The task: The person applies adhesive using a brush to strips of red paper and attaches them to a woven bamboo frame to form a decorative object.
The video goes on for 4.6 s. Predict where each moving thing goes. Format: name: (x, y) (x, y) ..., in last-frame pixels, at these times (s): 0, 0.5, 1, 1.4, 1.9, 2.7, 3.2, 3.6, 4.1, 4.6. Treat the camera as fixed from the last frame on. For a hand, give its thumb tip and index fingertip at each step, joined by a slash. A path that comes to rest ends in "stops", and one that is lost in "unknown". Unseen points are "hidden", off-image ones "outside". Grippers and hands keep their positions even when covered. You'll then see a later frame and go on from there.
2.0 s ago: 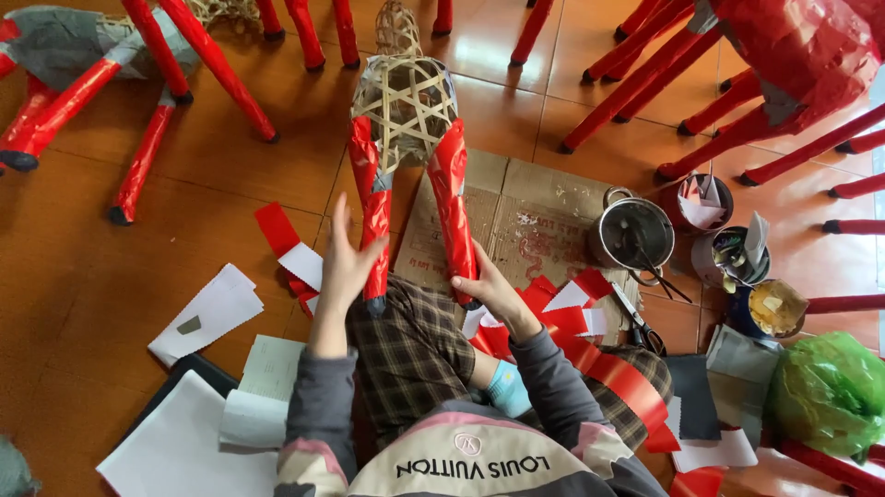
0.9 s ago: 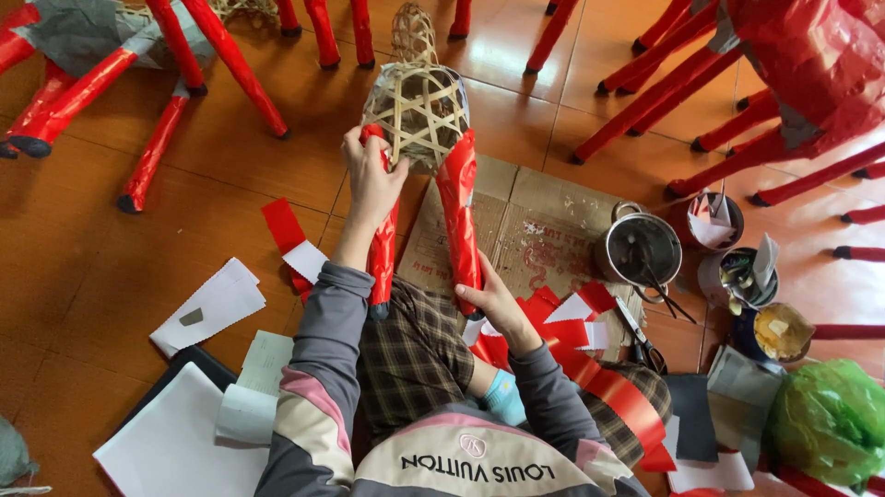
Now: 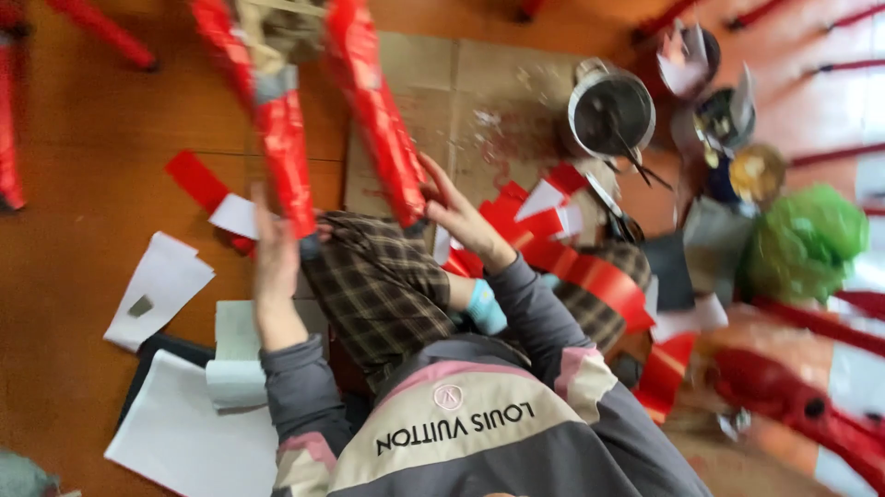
woven bamboo horse frame with red legs: (288, 34) outside stops
thin glue brush: (632, 152) (632, 152) (632, 152) (632, 152) (632, 152) (632, 152) (632, 152) (632, 152) (682, 147) (626, 194)
red paper strip with white back: (588, 273) (616, 287) (587, 272) (589, 276) (569, 273) (592, 274) (568, 256) (549, 184) (512, 162) (518, 165)
red paper strip with white back: hidden hidden hidden hidden hidden hidden (619, 242) (587, 188) (534, 163) (512, 148)
left hand: (295, 226)/(272, 196) (459, 277)/(459, 251) (504, 245)/(525, 217) (491, 231)/(502, 205) (514, 259)/(506, 262) (544, 244)/(539, 247) (554, 305)/(570, 313) (507, 219)/(530, 239) (495, 222)/(480, 206) (495, 220)/(491, 216)
right hand: (428, 206)/(422, 156) (576, 258)/(578, 249) (554, 262)/(557, 248) (547, 253)/(541, 253) (523, 250)/(520, 264) (599, 208)/(584, 209) (583, 205)/(556, 209) (559, 154)/(596, 117) (663, 195)/(667, 170) (626, 194)/(615, 191)

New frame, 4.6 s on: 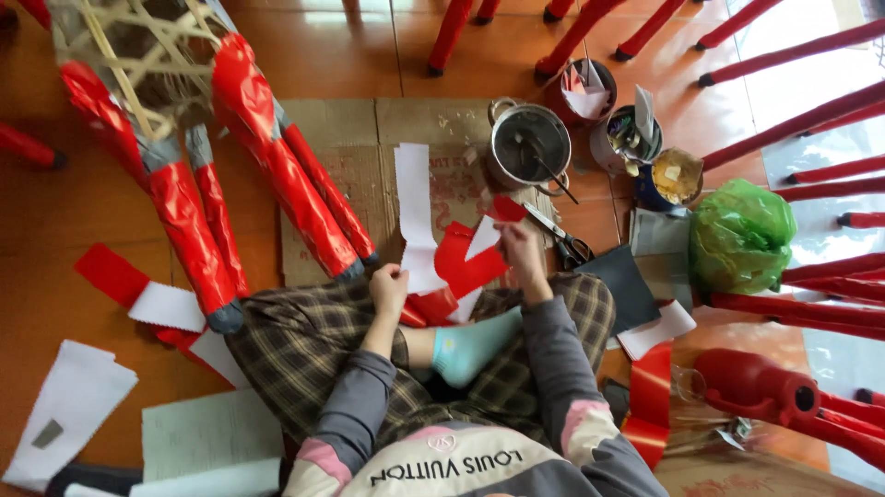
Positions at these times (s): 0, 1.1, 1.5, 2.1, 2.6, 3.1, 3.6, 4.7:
woven bamboo horse frame with red legs: (155, 62) (155, 62) (155, 62) (155, 62) (155, 62) (155, 62) (155, 62) (73, 246)
thin glue brush: (512, 228) (422, 299) (444, 301) (404, 170) (435, 218) (481, 161) (517, 206) (517, 206)
red paper strip with white back: (418, 218) (404, 221) (403, 212) (405, 223) (406, 219) (388, 223) (411, 223) (329, 234)
left hand: (405, 271)/(401, 268) (404, 270)/(403, 269) (394, 255)/(402, 259) (401, 272)/(400, 271) (402, 261)/(403, 267) (387, 259)/(381, 256) (386, 241)/(386, 237) (259, 281)/(328, 259)
right hand: (505, 227)/(495, 226) (459, 337)/(448, 324) (473, 345)/(465, 327) (422, 208)/(412, 189) (466, 249)/(448, 233) (480, 178)/(474, 173) (438, 237)/(440, 236) (352, 237)/(350, 235)

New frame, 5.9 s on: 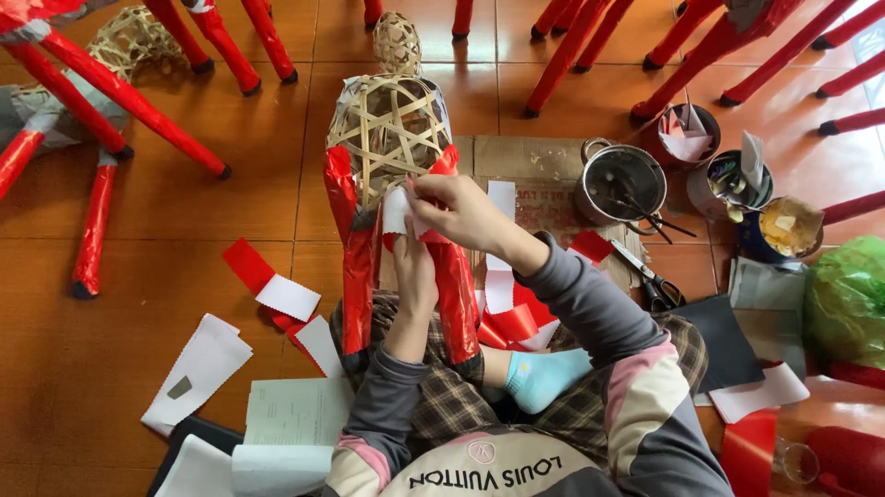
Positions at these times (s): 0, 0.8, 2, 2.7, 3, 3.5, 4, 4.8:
woven bamboo horse frame with red legs: (390, 145) (388, 145) (374, 145) (372, 139) (370, 136) (369, 133) (380, 132) (372, 136)
red paper strip with white back: (404, 214) (400, 220) (432, 179) (425, 175) (422, 172) (422, 176) (428, 198) (429, 168)
left hand: (408, 191)/(436, 228) (383, 222)/(399, 199) (454, 218)/(455, 190) (446, 220)/(449, 192) (446, 219)/(449, 189) (462, 230)/(383, 191) (482, 284)/(466, 262) (502, 298)/(503, 315)
right hand: (414, 204)/(422, 213) (416, 254)/(418, 221) (451, 166)/(450, 172) (434, 148)/(441, 153) (441, 143)/(441, 146) (391, 174)/(429, 100) (411, 169)/(424, 102) (510, 323)/(511, 320)

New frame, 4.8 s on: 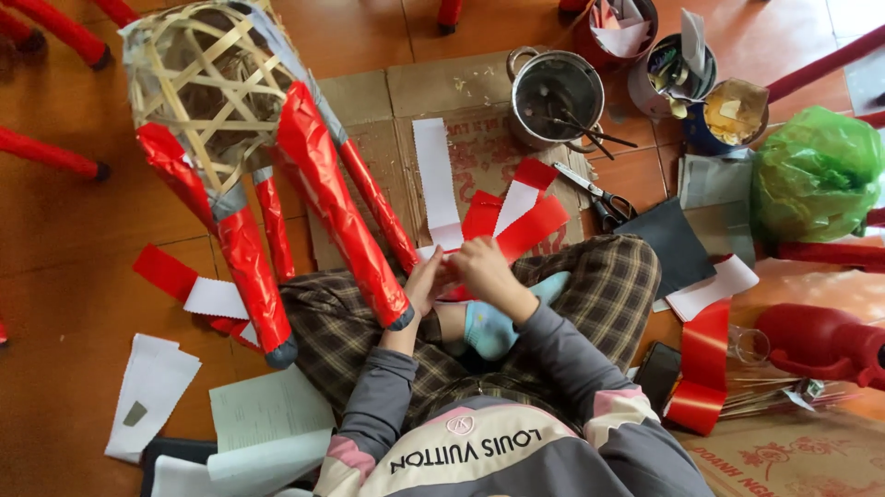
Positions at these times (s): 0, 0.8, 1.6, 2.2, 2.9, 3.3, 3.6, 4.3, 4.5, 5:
thin glue brush: (584, 131) (584, 131) (595, 112) (541, 124) (453, 149) (483, 224) (473, 272) (472, 164) (454, 119) (478, 177)
red paper strip with white back: (437, 186) (437, 186) (467, 189) (450, 183) (435, 178) (443, 180) (444, 183) (451, 178) stops
long curled glossy red paper strip: (454, 269) (467, 277) (504, 243) stops
left hand: (445, 244)/(451, 261) (464, 274)/(448, 279) (462, 246)/(458, 239) (457, 240)/(451, 233) (459, 242)/(451, 232) (457, 250)/(451, 241) (439, 244)/(438, 245) (450, 240)/(451, 238) (450, 231)/(452, 228) (451, 229)/(456, 231)
right hand: (459, 268)/(459, 266) (470, 257)/(460, 216) (579, 141)/(573, 140) (559, 162)/(547, 147) (486, 194)/(475, 165) (525, 264)/(505, 242) (515, 313)/(504, 296) (498, 205)/(486, 179) (468, 166)/(467, 142) (510, 206)/(491, 192)

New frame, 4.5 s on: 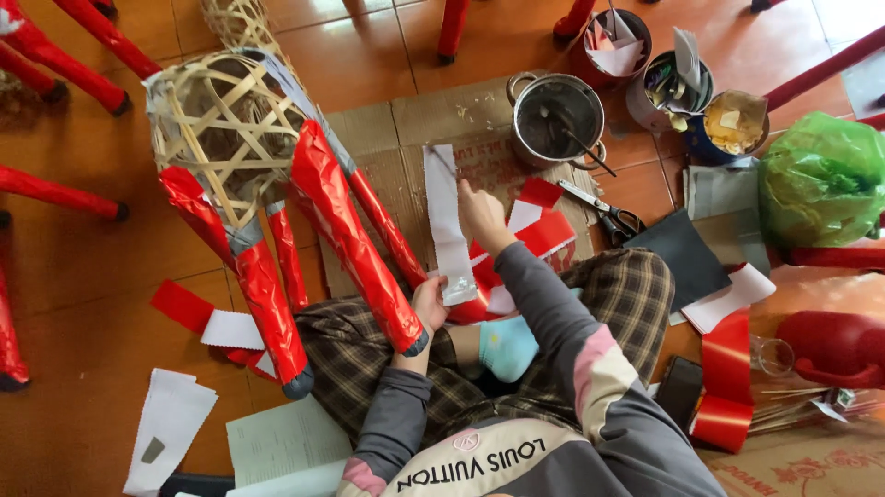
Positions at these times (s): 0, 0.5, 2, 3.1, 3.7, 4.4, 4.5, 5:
woven bamboo horse frame with red legs: (232, 141) (232, 141) (232, 141) (232, 141) (232, 141) (239, 176) (243, 175) (271, 152)
thin glue brush: (448, 167) (474, 222) (560, 228) stops
red paper strip with white back: (317, 166) (317, 166) (317, 166) (317, 166) (317, 166) (330, 196) (333, 188) (360, 198)
red paper strip with white back: (448, 224) (448, 222) (359, 415) (310, 245) (340, 234) (247, 223) (266, 219) (312, 209)
left hand: (451, 273)/(452, 269) (452, 271)/(456, 272) (286, 368)/(285, 373) (230, 282)/(236, 293) (277, 224)/(279, 222) (257, 257)/(228, 236) (299, 251)/(247, 237) (308, 232)/(282, 229)
right hand: (465, 207)/(463, 184) (508, 246)/(489, 233) outside (323, 233)/(324, 241) (364, 231)/(370, 246) (219, 238)/(231, 263) (240, 235)/(245, 259) (329, 205)/(334, 221)

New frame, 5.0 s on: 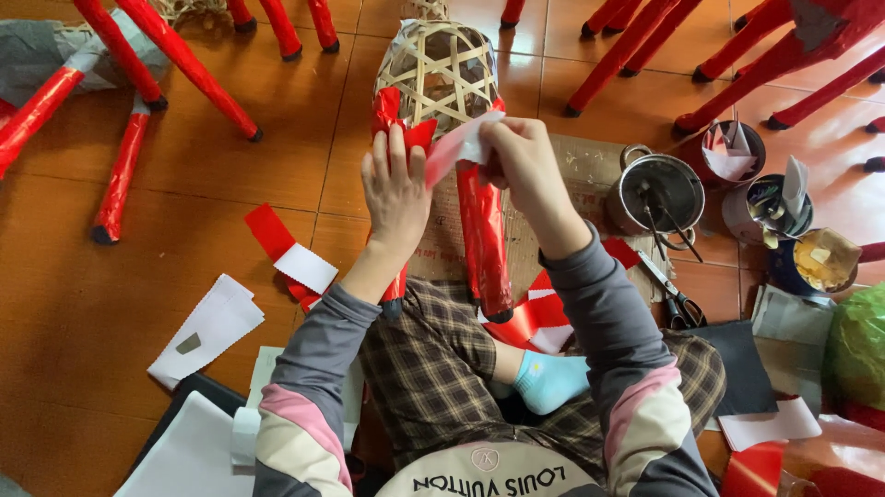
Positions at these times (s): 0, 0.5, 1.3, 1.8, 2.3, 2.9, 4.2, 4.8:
woven bamboo horse frame with red legs: (437, 88) (439, 83) (441, 94) (436, 96) (435, 99) (426, 93) (465, 112) (465, 112)
red paper strip with white back: (484, 152) (489, 124) (492, 145) (487, 149) (488, 152) (475, 148) stops
red paper strip with white back: (440, 149) (401, 133) (391, 131) (392, 144) (392, 150) (382, 154) (363, 144) (363, 144)
long curled glossy red paper strip: (523, 320) (523, 320) (523, 320) (523, 320) (523, 320) (523, 320) (578, 317) (601, 305)
left hand: (425, 168)/(415, 153) (372, 135)/(378, 126) (362, 102)/(377, 111) (368, 93)/(360, 94) (366, 90)/(373, 124) (419, 232)/(361, 177) (503, 348)/(509, 322) (535, 322)/(535, 308)
right hand: (479, 132)/(476, 147) (446, 144)/(434, 132) (410, 125)/(424, 111) (408, 131)/(418, 127) (406, 133)/(418, 128) (378, 118)/(411, 115) (607, 317)/(604, 311) (608, 313)/(617, 296)

